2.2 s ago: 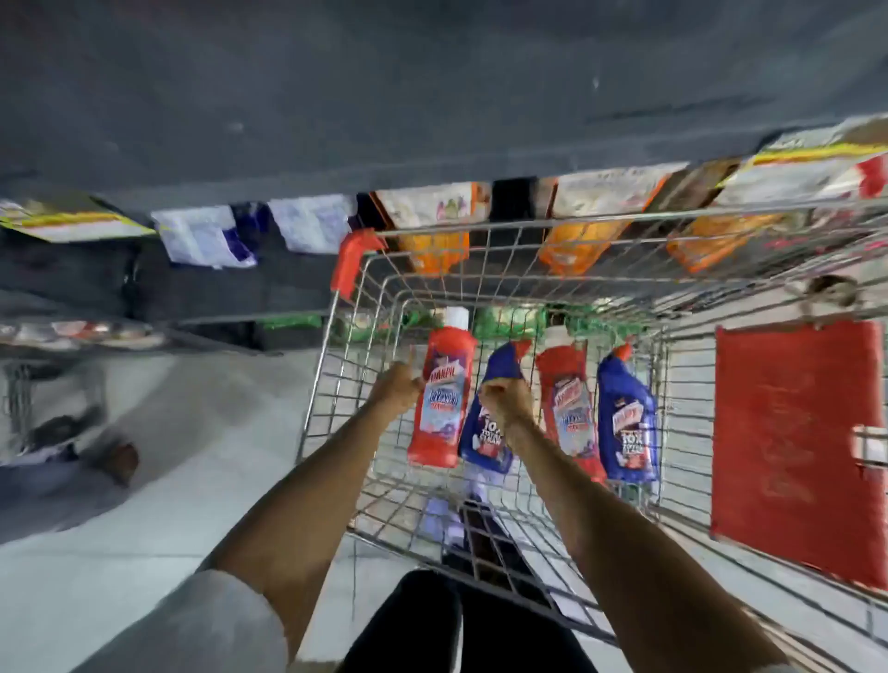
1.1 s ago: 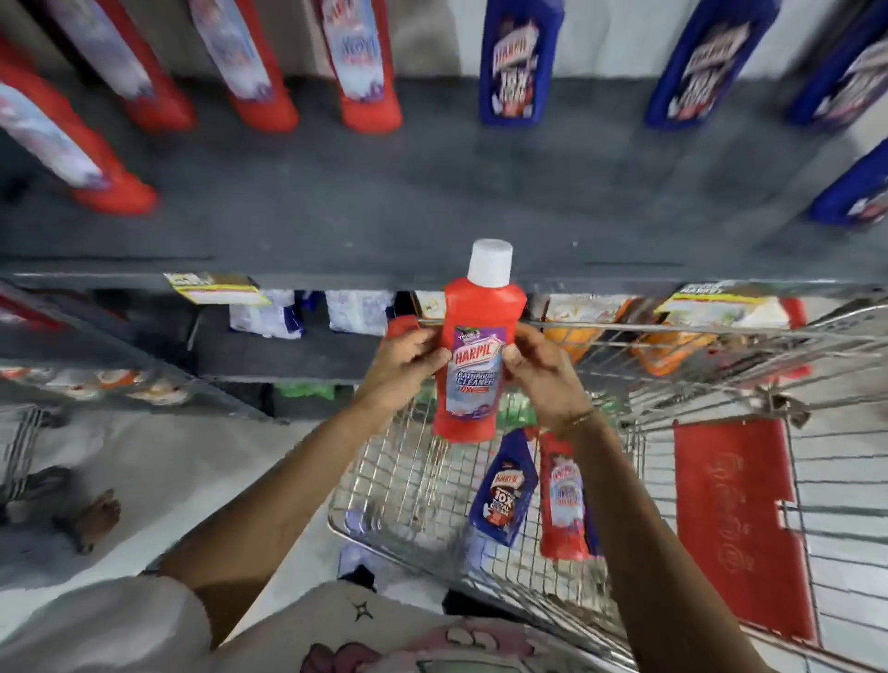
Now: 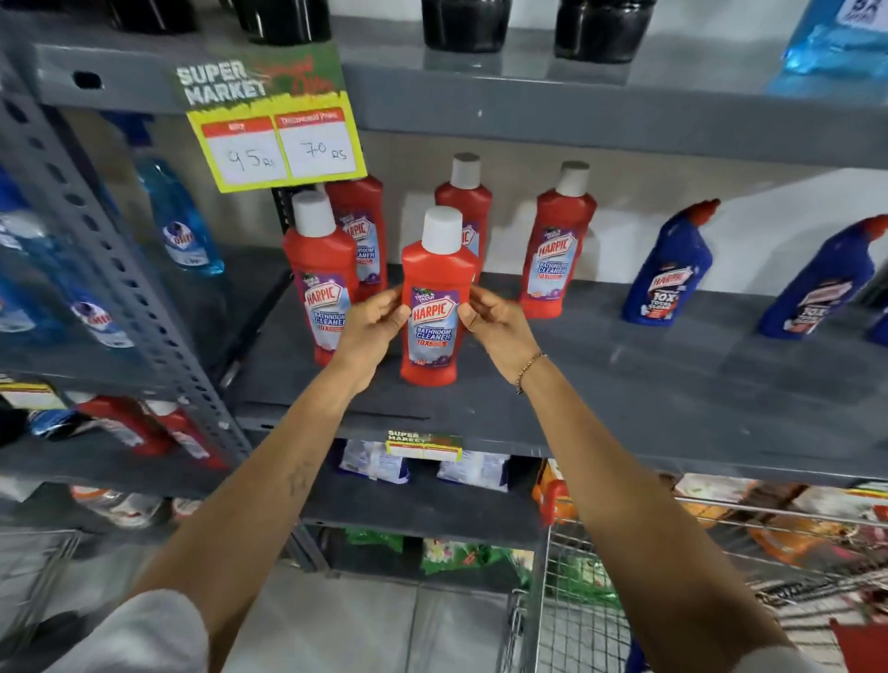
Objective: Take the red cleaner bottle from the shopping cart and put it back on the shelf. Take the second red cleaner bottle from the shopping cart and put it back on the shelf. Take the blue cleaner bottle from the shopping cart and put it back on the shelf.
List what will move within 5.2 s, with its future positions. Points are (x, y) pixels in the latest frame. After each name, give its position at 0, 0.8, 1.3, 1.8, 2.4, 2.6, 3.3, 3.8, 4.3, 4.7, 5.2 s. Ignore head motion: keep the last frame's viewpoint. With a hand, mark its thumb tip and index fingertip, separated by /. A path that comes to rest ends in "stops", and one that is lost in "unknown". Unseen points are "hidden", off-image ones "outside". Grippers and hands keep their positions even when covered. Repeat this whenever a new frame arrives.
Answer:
red cleaner bottle with white cap: (434, 305) (402, 309) stops
red cleaner bottle with white cap: outside outside outside outside (763, 637) (773, 562) (547, 309) (517, 313) (489, 346) stops
left hand: (407, 313)/(412, 292) (660, 513)/(653, 518) outside (709, 668)/outside (773, 624)/(763, 608) (782, 561)/(784, 547) (538, 323)/(555, 305) (507, 319)/(513, 301) (633, 470)/(629, 472) (628, 633)/(628, 645) (646, 669)/outside
right hand: (456, 312)/(454, 290) (686, 523)/(693, 524) outside outside outside outside/(781, 638) (567, 403)/(559, 368) (527, 395)/(526, 364) (653, 482)/(649, 476) outside outside

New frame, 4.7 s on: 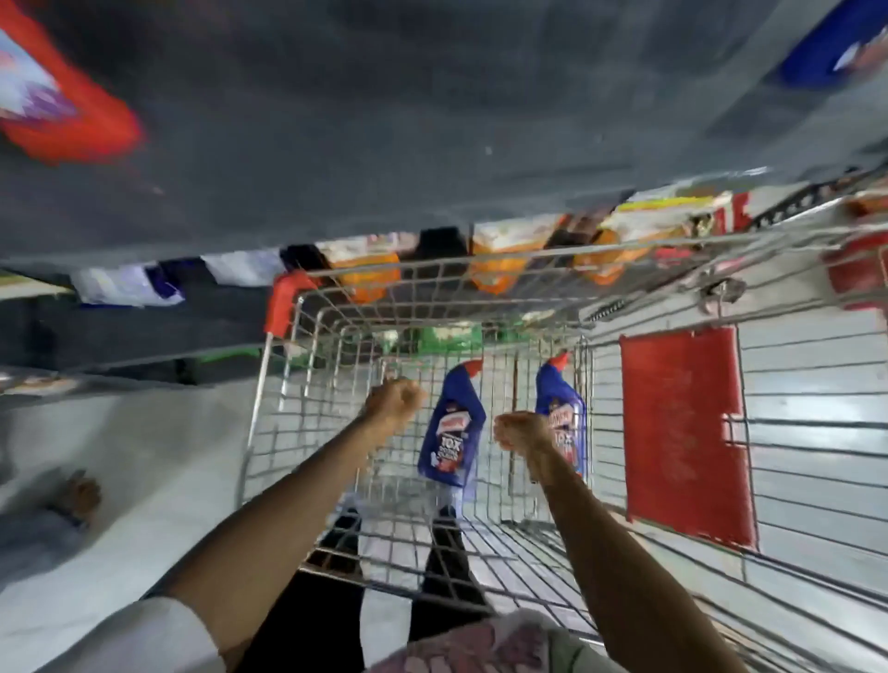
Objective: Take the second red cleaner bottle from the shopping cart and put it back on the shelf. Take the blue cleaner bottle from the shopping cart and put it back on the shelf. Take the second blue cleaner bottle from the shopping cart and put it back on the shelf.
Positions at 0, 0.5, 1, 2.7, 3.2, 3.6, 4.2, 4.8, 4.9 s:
blue cleaner bottle with angled red cap: (452, 427) (456, 427) (476, 393) outside stops
blue cleaner bottle with angled red cap: (562, 419) (562, 419) (562, 419) (562, 419) (562, 419) (557, 422) (546, 421) (528, 337) (534, 276)
left hand: (414, 403)/(417, 411) (444, 420)/(439, 435) (449, 391)/(450, 383) (179, 64)/(195, 68) (511, 408)/(509, 410) (572, 390)/(549, 416) (555, 401)/(539, 402) (523, 335)/(509, 316) (521, 284)/(511, 265)
right hand: (502, 431)/(497, 429) (476, 441)/(473, 439) (496, 417)/(506, 402) (361, 92)/(361, 55) (576, 408)/(575, 408) unknown

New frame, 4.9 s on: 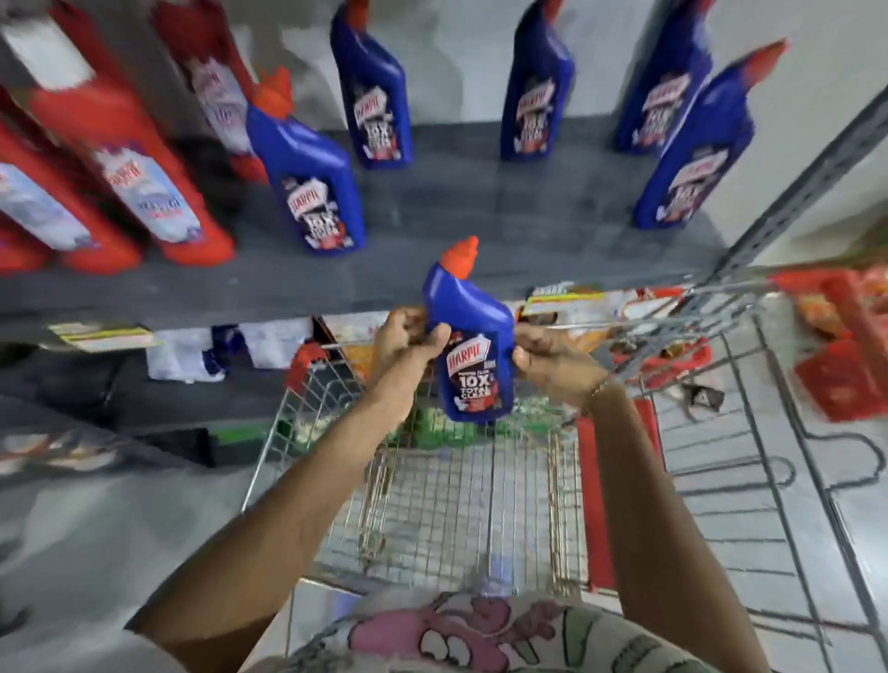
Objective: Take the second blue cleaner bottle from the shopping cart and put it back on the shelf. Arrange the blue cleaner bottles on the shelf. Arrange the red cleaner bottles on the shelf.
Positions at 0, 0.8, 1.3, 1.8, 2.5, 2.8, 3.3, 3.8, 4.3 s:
blue cleaner bottle with angled red cap: (307, 176) (307, 176) (307, 176) (310, 183) (370, 175) stops
blue cleaner bottle with angled red cap: (470, 340) (494, 169) (492, 171) (493, 171) (555, 165) stops
left hand: (446, 334)/(439, 321) (478, 165)/(468, 145) (327, 227)/(327, 240) (335, 244)/(299, 220) (386, 235)/(353, 207) (387, 235)/(352, 208) (386, 236)/(354, 206) (385, 235)/(354, 207) (316, 244)/(305, 232)
right hand: (497, 354)/(484, 340) (524, 197)/(517, 174) (505, 248)/(508, 205) (494, 244)/(504, 204) (550, 239)/(556, 204) (552, 240)/(557, 202) (551, 240)/(557, 205) (552, 239)/(556, 206) (487, 277)/(475, 264)

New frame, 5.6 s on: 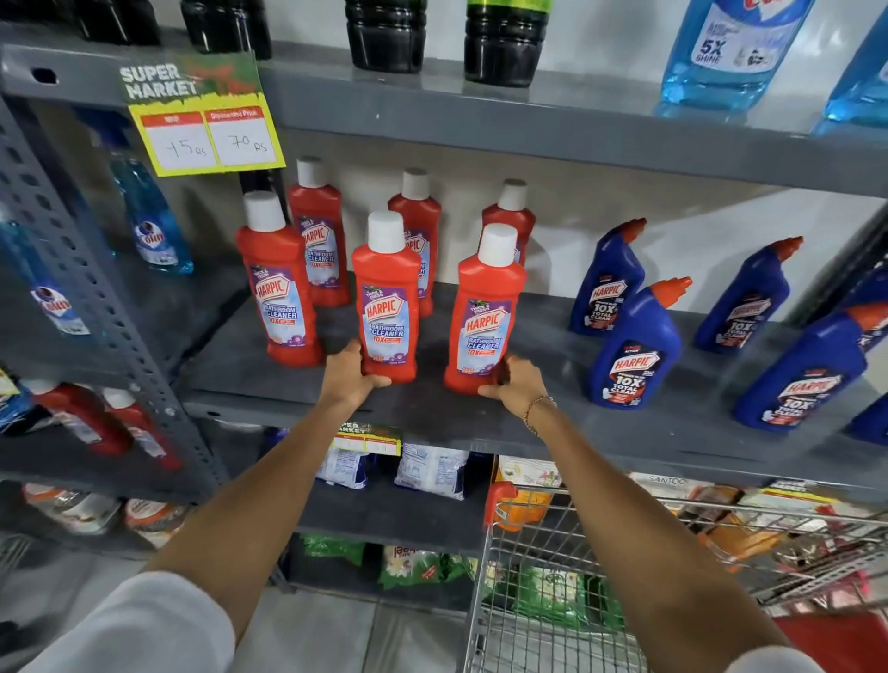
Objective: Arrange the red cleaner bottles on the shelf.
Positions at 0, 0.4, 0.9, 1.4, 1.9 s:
red cleaner bottle with white cap: (486, 318) (510, 323) stops
left hand: (392, 381)/(370, 350) (403, 386)/(381, 351) (401, 386)/(381, 355) (491, 419)/(492, 424) (560, 450)/(536, 411)
right hand: (479, 393)/(490, 364) (498, 399)/(513, 375) (495, 395)/(507, 369) (590, 421)/(586, 414) (633, 400)/(649, 387)

